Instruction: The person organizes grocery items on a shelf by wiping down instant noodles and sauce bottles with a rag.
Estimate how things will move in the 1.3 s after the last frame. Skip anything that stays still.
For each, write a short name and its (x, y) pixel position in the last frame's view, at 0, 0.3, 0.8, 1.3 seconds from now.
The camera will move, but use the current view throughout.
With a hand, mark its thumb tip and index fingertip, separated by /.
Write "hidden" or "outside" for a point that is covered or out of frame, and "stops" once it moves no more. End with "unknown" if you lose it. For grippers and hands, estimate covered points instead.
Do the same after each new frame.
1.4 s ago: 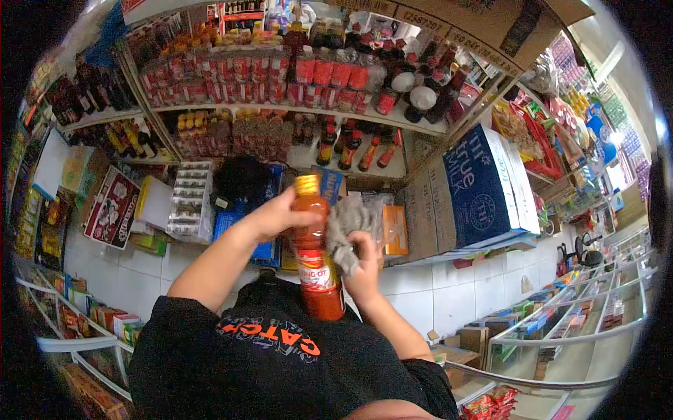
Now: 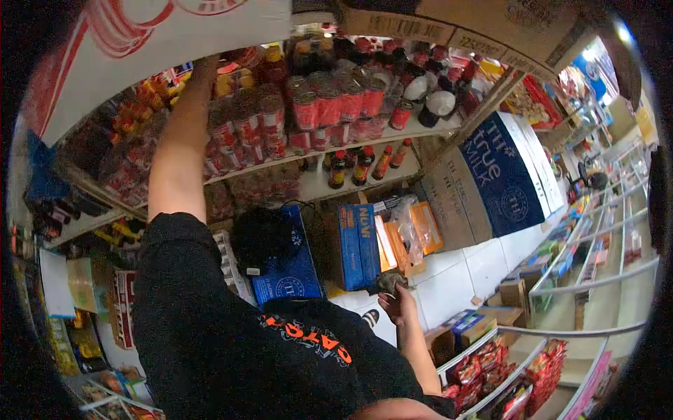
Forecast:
gray rag: (390, 282) (385, 293) (383, 298) (396, 305)
left hand: (216, 24)/(212, 27) (237, 19)/(235, 22) (250, 30)/(252, 33) (215, 69)/(223, 65)
right hand: (398, 284)/(390, 283) (393, 295)/(386, 295) (393, 301)/(386, 301) (397, 304)/(392, 304)

